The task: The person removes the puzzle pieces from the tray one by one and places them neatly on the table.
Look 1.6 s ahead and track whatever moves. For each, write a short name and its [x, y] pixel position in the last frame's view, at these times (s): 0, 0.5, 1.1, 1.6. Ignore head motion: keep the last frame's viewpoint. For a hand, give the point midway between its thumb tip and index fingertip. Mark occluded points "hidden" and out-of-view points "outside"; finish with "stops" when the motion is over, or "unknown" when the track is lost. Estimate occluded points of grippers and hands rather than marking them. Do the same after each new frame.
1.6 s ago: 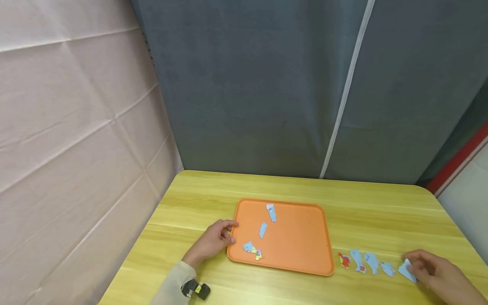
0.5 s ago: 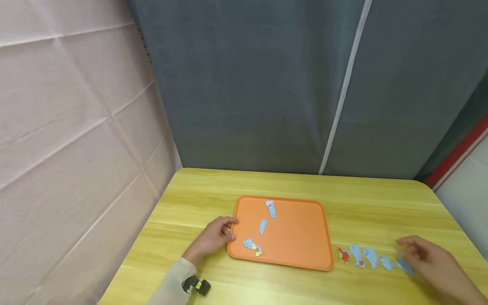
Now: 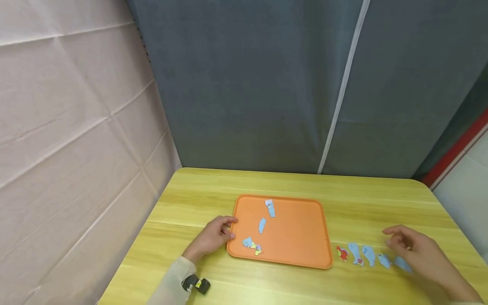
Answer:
right hand: [386, 238] [374, 229] [359, 217] unknown

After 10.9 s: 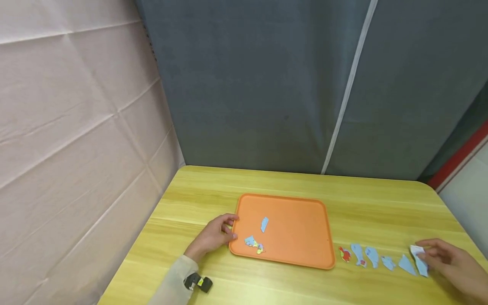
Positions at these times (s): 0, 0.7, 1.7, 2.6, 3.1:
right hand: [420, 250] [416, 248] [413, 246] [389, 229] unknown

